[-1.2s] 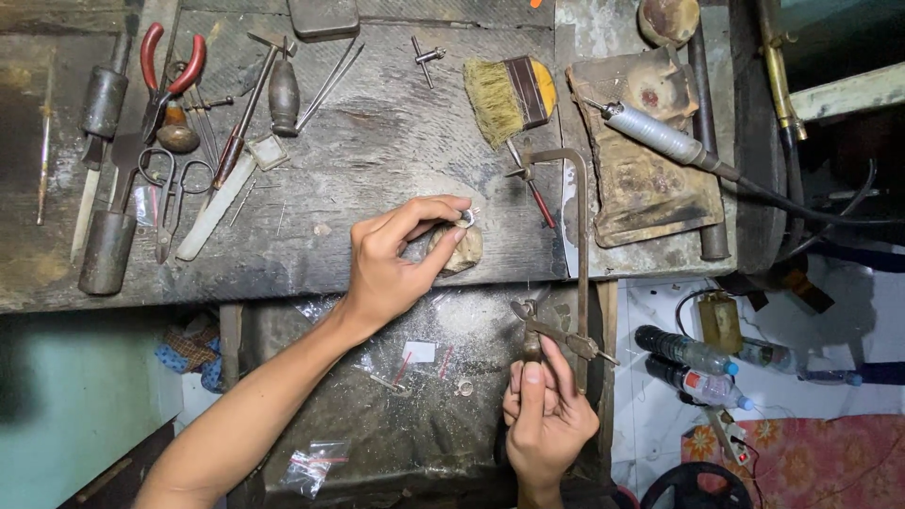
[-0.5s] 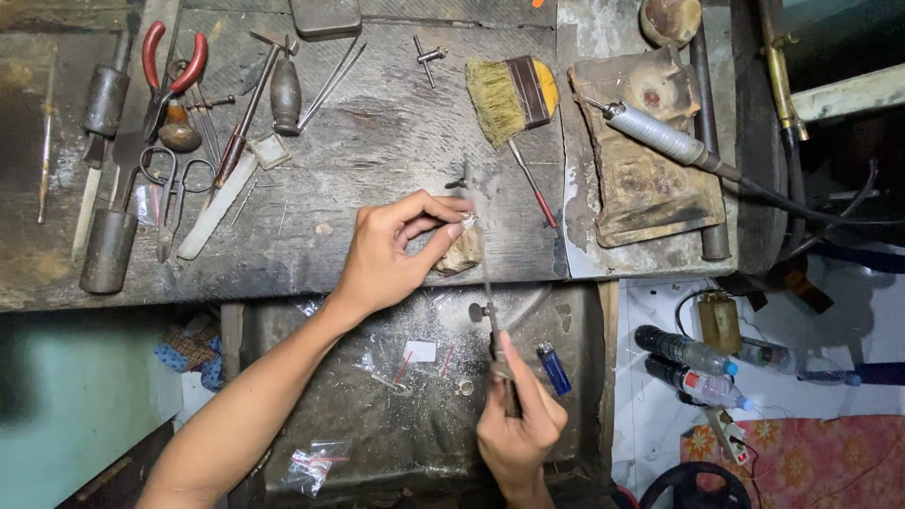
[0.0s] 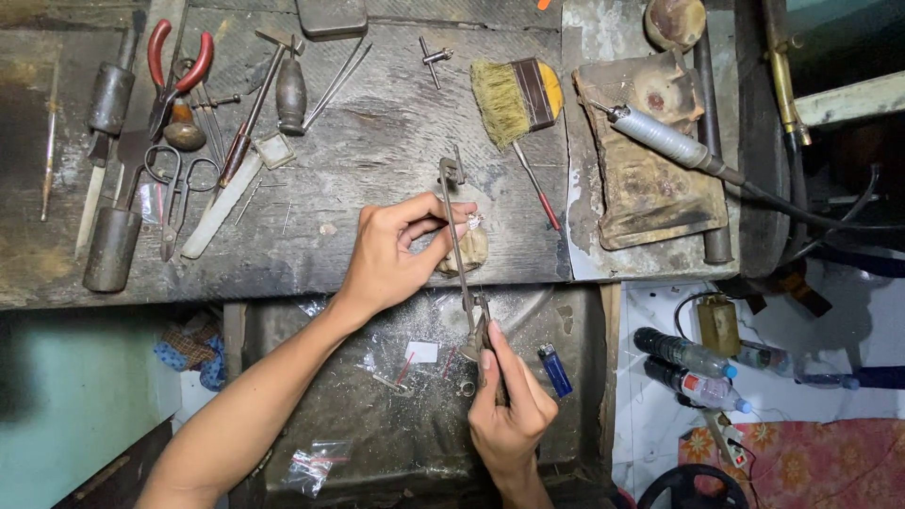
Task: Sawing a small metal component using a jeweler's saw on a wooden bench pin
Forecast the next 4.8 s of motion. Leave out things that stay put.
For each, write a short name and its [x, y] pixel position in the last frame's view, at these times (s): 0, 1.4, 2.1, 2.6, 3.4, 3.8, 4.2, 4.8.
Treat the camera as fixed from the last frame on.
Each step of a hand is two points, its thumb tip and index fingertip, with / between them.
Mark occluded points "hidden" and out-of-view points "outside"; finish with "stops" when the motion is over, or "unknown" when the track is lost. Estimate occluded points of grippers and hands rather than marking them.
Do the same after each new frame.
jeweler's saw: [467, 286] [473, 300] [467, 281] [472, 283] [515, 272] [477, 280] [517, 276] [533, 278]
left hand: [459, 228]/[462, 227] [451, 230]/[449, 240] [458, 230]/[462, 232] [455, 230]/[455, 238] [461, 230]/[465, 224] [461, 230]/[461, 228] [460, 231]/[463, 206] [459, 232]/[455, 199]
right hand: [489, 355]/[495, 329] [495, 378]/[501, 348] [494, 345]/[497, 317] [498, 348]/[500, 322] [511, 351]/[526, 322] [497, 348]/[501, 319] [511, 346]/[519, 327] [522, 344]/[513, 354]

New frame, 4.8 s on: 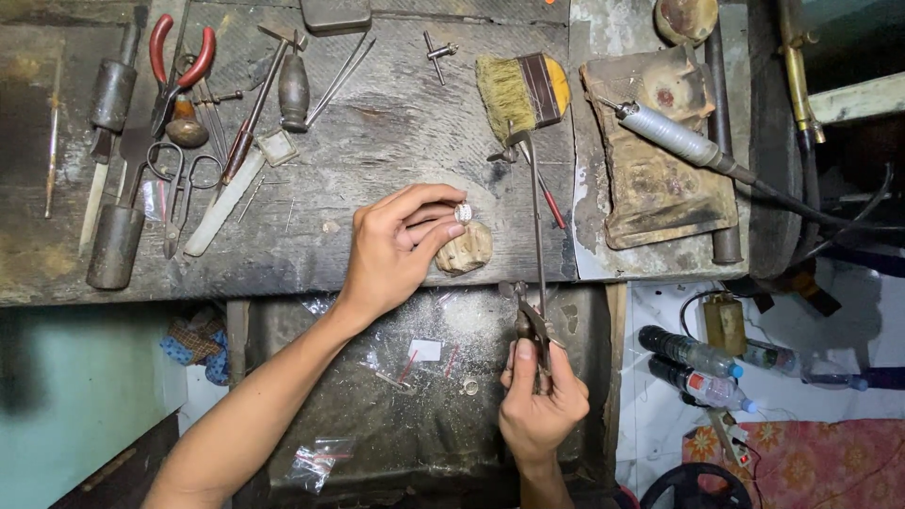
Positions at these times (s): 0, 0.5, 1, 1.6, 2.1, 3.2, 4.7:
right hand: [526, 344]/[517, 354] [527, 343]/[520, 345] [527, 344]/[523, 344] [528, 343]/[521, 344] [530, 343]/[523, 340] [529, 343]/[521, 342] [529, 342]/[530, 334]

